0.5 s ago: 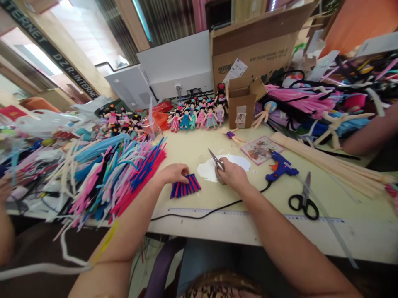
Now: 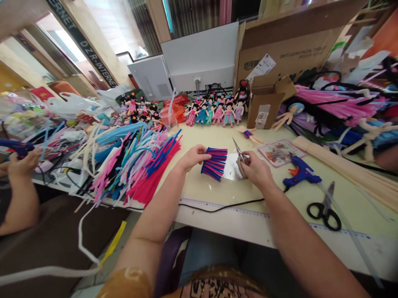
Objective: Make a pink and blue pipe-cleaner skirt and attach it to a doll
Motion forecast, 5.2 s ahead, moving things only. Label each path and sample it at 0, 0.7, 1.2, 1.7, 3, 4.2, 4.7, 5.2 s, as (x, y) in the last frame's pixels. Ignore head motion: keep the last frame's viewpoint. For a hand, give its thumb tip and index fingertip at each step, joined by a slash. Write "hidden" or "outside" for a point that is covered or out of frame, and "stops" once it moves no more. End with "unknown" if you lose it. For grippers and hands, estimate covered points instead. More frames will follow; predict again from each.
pink and blue pipe-cleaner skirt: (215, 163) (222, 149) (226, 149) (235, 148) (226, 143) (232, 148) (232, 150) (235, 150)
silver metal scissors: (241, 155) (242, 164) hidden hidden (256, 161) stops
left hand: (212, 158)/(208, 155) (216, 149)/(210, 145) (221, 151)/(213, 149) (222, 151)/(216, 152) (220, 149)/(217, 151) (222, 151)/(220, 151) (222, 154)/(218, 151) (221, 156)/(226, 149)
right hand: (240, 161)/(241, 155) (246, 163)/(247, 163) (231, 163)/(228, 158) (235, 156)/(235, 157) (241, 157)/(241, 154) (228, 158)/(223, 161) stops

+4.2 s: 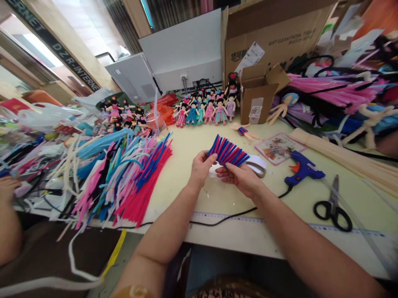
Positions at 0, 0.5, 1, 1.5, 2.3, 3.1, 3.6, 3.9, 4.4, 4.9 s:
pink and blue pipe-cleaner skirt: (227, 152) (227, 154) (230, 154) (235, 156) (230, 153) stops
left hand: (217, 155)/(214, 155) (217, 157)/(212, 155) (216, 160)/(221, 152) (221, 163)/(227, 160) (222, 164)/(223, 159) (225, 162)/(222, 159) (223, 159)/(223, 160) (223, 158)/(223, 158) (221, 156)/(222, 162) (224, 159)/(222, 159)
right hand: (224, 163)/(219, 165) (222, 163)/(219, 166) (223, 163)/(221, 164) (226, 161)/(224, 163) (225, 167)/(220, 163) (225, 163)/(225, 163) (226, 164)/(226, 164) stops

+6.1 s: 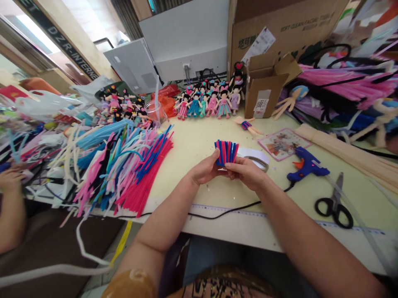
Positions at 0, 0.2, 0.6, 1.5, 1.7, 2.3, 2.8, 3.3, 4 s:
pink and blue pipe-cleaner skirt: (226, 153) (225, 153) (222, 152) (221, 153) (219, 154) (213, 152) (215, 156) (217, 160) (217, 162)
silver metal scissors: (255, 162) (255, 162) (255, 162) (255, 162) (255, 162) (245, 152) (246, 161) (245, 169) (247, 170)
left hand: (218, 147)/(235, 161) (229, 156)/(235, 164) (229, 155)/(237, 158) (233, 160)/(238, 158) (230, 158)/(235, 156) (222, 157)/(226, 158) (222, 164)/(226, 161) (222, 170)/(227, 167) (222, 173)/(227, 170)
right hand: (225, 165)/(226, 167) (223, 166)/(226, 169) (220, 165)/(224, 170) (218, 168)/(223, 172) (224, 169)/(227, 172) (252, 162)/(247, 152) (245, 177)/(239, 154) (246, 185)/(237, 163) (243, 177)/(236, 165)

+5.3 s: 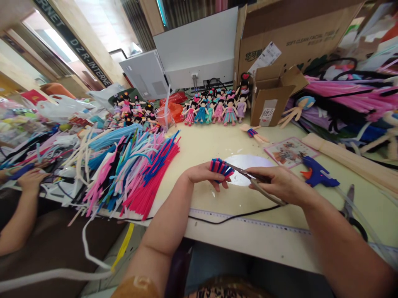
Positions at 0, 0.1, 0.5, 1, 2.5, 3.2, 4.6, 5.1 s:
pink and blue pipe-cleaner skirt: (221, 169) (221, 169) (222, 170) (224, 172) (224, 171) (224, 170) (225, 174) (227, 176)
left hand: (226, 180)/(230, 178) (226, 180)/(230, 179) (227, 182)/(230, 180) (229, 184)/(233, 182) (229, 183)/(231, 182) (228, 182)/(231, 182) (229, 185)/(235, 183) (232, 188)/(235, 187)
right hand: (250, 184)/(243, 176) (250, 185)/(243, 176) (249, 188)/(244, 176) (249, 191)/(244, 179) (244, 187)/(241, 175) (244, 186)/(238, 173) (248, 190)/(242, 175) (246, 194)/(241, 176)

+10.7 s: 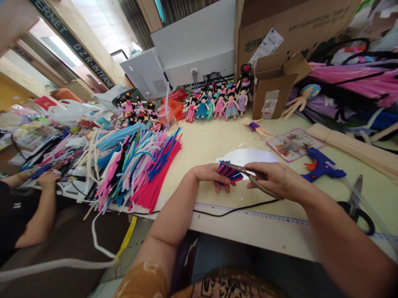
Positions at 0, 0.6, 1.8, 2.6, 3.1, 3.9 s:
pink and blue pipe-cleaner skirt: (229, 171) (230, 172) (228, 170) (215, 150) (214, 150) (205, 143)
silver metal scissors: (249, 174) (248, 174) (253, 166) (256, 160) (260, 156) (276, 164)
left hand: (233, 184)/(236, 183) (233, 184)/(236, 184) (231, 181)/(235, 182) (222, 162)/(227, 150) (221, 157)/(227, 152) (212, 147)/(217, 142)
right hand: (247, 184)/(243, 173) (246, 183)/(242, 175) (250, 174)/(249, 164) (262, 167)/(257, 155) (263, 163)/(261, 152) (239, 164)/(232, 161)

